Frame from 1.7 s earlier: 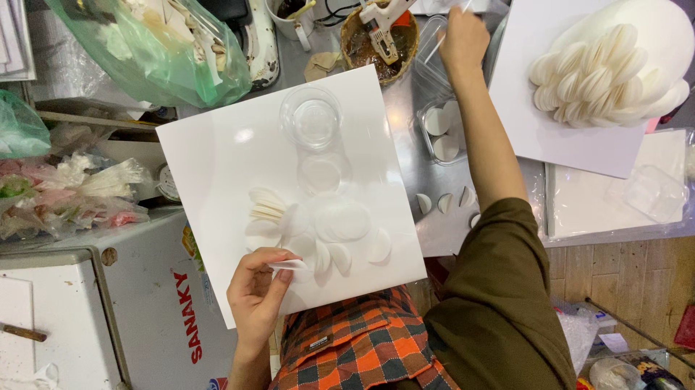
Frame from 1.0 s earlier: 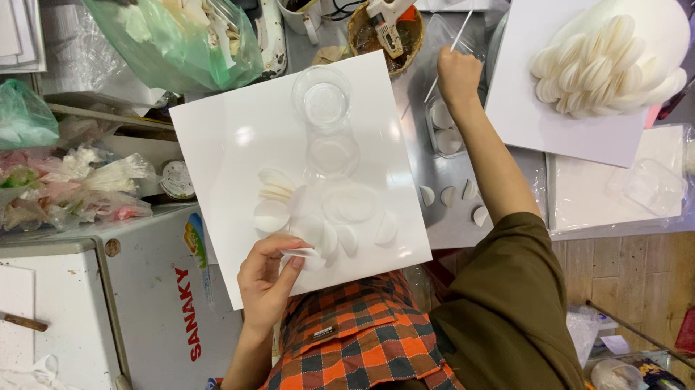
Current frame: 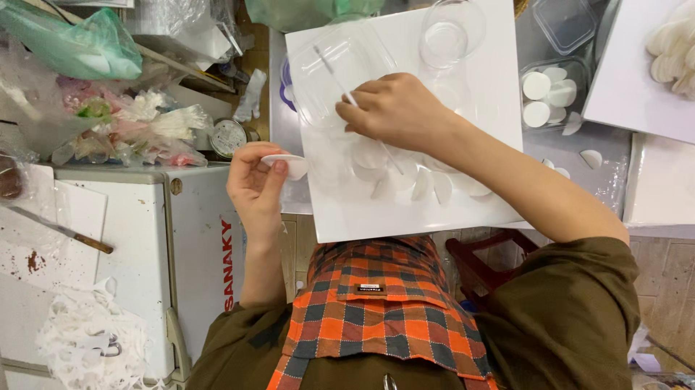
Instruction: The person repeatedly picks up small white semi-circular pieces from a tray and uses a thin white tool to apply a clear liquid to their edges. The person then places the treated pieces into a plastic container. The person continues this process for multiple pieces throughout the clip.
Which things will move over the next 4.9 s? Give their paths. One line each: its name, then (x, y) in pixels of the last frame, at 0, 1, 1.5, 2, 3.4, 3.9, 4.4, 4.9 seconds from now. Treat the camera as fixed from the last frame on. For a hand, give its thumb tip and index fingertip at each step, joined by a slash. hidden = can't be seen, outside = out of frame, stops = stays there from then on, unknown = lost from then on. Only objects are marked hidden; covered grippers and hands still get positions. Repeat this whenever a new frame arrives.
thin white brush: (358, 109) (383, 70) (421, 136) (379, 69) (424, 103) (429, 111) (463, 175) (480, 172)
clear square plastic container: (342, 76) (330, 83) stops
stack of white paper pieces: (370, 118) (344, 86) (328, 97) stops
folded white paper circle: (285, 165) (318, 96) (290, 156) (305, 165) (315, 176) (342, 153) (398, 167) (417, 173)
left hand: (283, 160)/(275, 154) (315, 95)/(313, 87) (288, 151)/(284, 145) (304, 161)/(299, 155) (312, 171)/(310, 164) (344, 155)/(343, 131) (388, 166)/(399, 137) (387, 171)/(397, 154)
right hand: (355, 121)/(349, 103) (358, 74)/(370, 59) (422, 155)/(407, 142) (372, 43)/(377, 40) (392, 128)/(386, 107) (387, 139)/(384, 105) (422, 168)/(426, 154) (437, 164)/(444, 160)

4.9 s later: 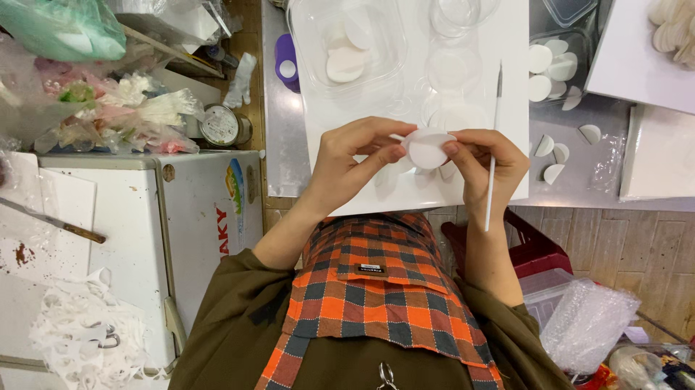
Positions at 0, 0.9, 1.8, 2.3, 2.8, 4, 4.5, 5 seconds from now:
thin white brush: (493, 146) (479, 152) (454, 153) (453, 153) (473, 153) (489, 191) (570, 44) outside
folded white paper circle: (428, 148) (409, 155) (409, 161) (412, 176) (418, 149) (426, 170) (375, 154) (365, 155)
left hand: (397, 147)/(408, 128) (396, 155)/(405, 128) (398, 150)/(418, 129) (391, 167)/(410, 145) (401, 173)/(400, 156) (405, 198)/(411, 166) (357, 168)/(369, 148) (339, 162)/(353, 150)
right hand: (447, 139)/(454, 134) (428, 161)/(437, 145) (425, 167)/(419, 150) (452, 169)/(433, 170) (426, 159)/(440, 137) (411, 181)/(420, 185) (539, 29)/(507, 15) outside

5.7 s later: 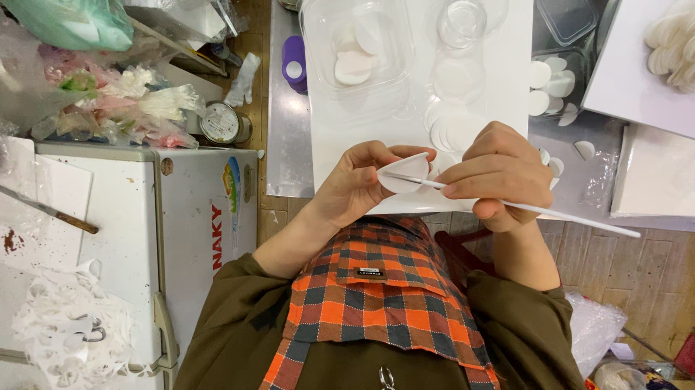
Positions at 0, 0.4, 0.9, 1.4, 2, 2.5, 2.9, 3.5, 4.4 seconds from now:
thin white brush: (510, 204) (548, 172) (562, 47) (497, 182) (542, 184) (479, 171) (494, 166) (482, 161) (472, 166)
folded white paper circle: (404, 173) (394, 156) (375, 151) (391, 157) (409, 166) hidden hidden hidden hidden
folded white paper circle: hidden hidden hidden hidden hidden (442, 177) (448, 163) (420, 146) (410, 164)
left hand: (372, 170)/(394, 164) (372, 160)/(389, 145) (383, 173)/(388, 104) (393, 182)/(418, 126) (402, 191)/(420, 133) (375, 91)/(385, 68) (374, 51)/(365, 53) (404, 150)/(392, 158) (406, 154)/(398, 134)
right hand: (475, 214)/(448, 189) (508, 150)/(480, 146) (524, 41)/(502, 48) (457, 176)/(447, 161) (510, 178)/(474, 168) (447, 178)/(457, 172) (452, 164)/(463, 161) (429, 149)/(448, 150) (423, 160)/(440, 165)

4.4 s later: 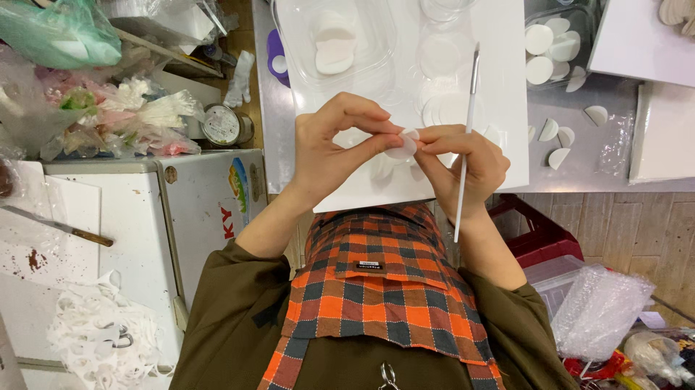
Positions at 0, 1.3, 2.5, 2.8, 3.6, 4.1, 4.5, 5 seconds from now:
thin white brush: (467, 141) (431, 164) (471, 129) (466, 133) (484, 121) (458, 132) (454, 136) (440, 140)
folded white paper circle: hidden hidden hidden (410, 134) (428, 114) (404, 129) (404, 131) (411, 164)
folded white paper circle: (402, 145) (381, 165) (380, 110) (361, 108) stops
left hand: (396, 135)/(385, 115) (368, 163)/(380, 152) (370, 109)/(357, 105) (357, 75)/(350, 44) (354, 73)/(341, 71) (399, 124)/(400, 89) (408, 130)/(411, 79) (385, 152)/(408, 137)
right hand: (416, 139)/(433, 143) (393, 171)/(395, 148) (419, 145)/(432, 116) (425, 129)/(430, 121) (440, 113)/(446, 105) (419, 131)/(423, 126) (420, 140)/(422, 133) (448, 148)/(429, 153)

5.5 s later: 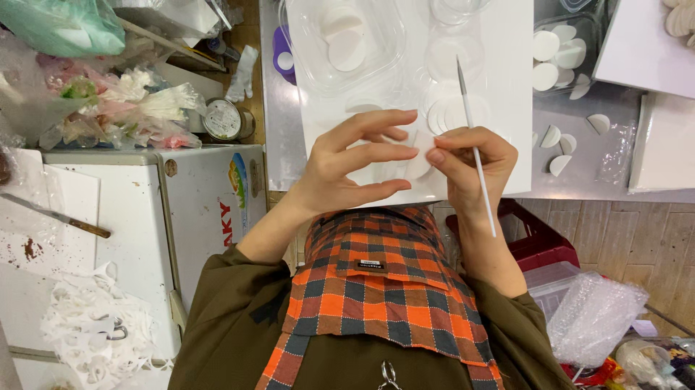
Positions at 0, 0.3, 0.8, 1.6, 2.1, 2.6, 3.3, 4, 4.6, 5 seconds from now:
thin white brush: (476, 146) (490, 149) (569, 39) (534, 182) (531, 193) (529, 185) (527, 174) (568, 25) (437, 90) (509, 129)
folded white paper circle: (420, 154) (409, 155) (372, 149) (390, 155) (391, 150) (361, 139) (384, 147) (351, 129) (348, 147) (372, 154)
folded white paper circle: (364, 108) (364, 108) (364, 108) (364, 108) (364, 108) (364, 108) (364, 108) (364, 108) (393, 102) (431, 150)
left hand: (408, 185)/(409, 153) (400, 187)/(396, 148) (355, 165)/(369, 138) (358, 159)/(387, 148) (360, 152)/(388, 142) (338, 152)/(355, 108) (356, 157)/(377, 136) (348, 148)/(333, 124) (343, 175)/(329, 141) (352, 171)/(372, 139)
right hand: (433, 153)/(443, 144) (425, 169)/(444, 146) (527, 47)/(509, 19) (499, 199)/(462, 170) (454, 183)/(451, 156) unknown

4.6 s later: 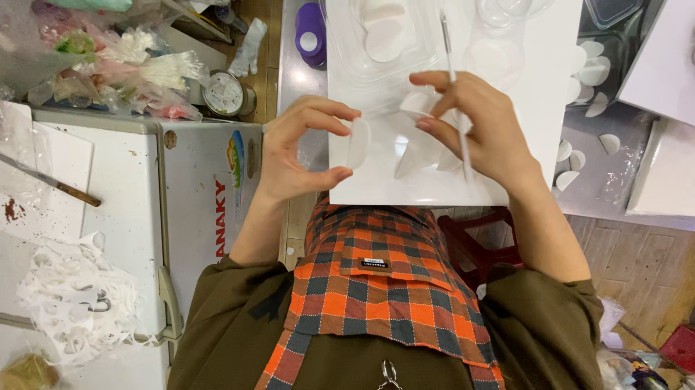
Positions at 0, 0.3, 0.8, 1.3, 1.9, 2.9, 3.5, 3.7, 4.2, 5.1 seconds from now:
thin white brush: (455, 95) (524, 145) (491, 202) (489, 181) (476, 162) hidden (514, 175) (506, 191) (481, 137) (499, 149)
folded white paper circle: (358, 143) (382, 152) (413, 169) (422, 157) (408, 153) (391, 132) (399, 130) (397, 128) (433, 161) (447, 150)
folded white paper circle: (417, 105) (453, 161) (431, 171) (424, 162) (411, 155) (394, 133) (401, 131) (399, 129) (435, 162) (448, 151)
left hand: (350, 171)/(341, 135) (361, 168)/(383, 137) (394, 189)/(408, 157) (405, 161)/(414, 142) (414, 161)/(412, 146) (383, 131)/(390, 112) (387, 128)/(399, 110) (385, 126)/(396, 107) (420, 151)/(425, 136) (361, 40)/(357, 21)
right hand: (419, 127)/(440, 120) (454, 155)/(479, 153) (435, 179)/(436, 180) (443, 158)/(439, 164) (416, 179)/(438, 153) unknown

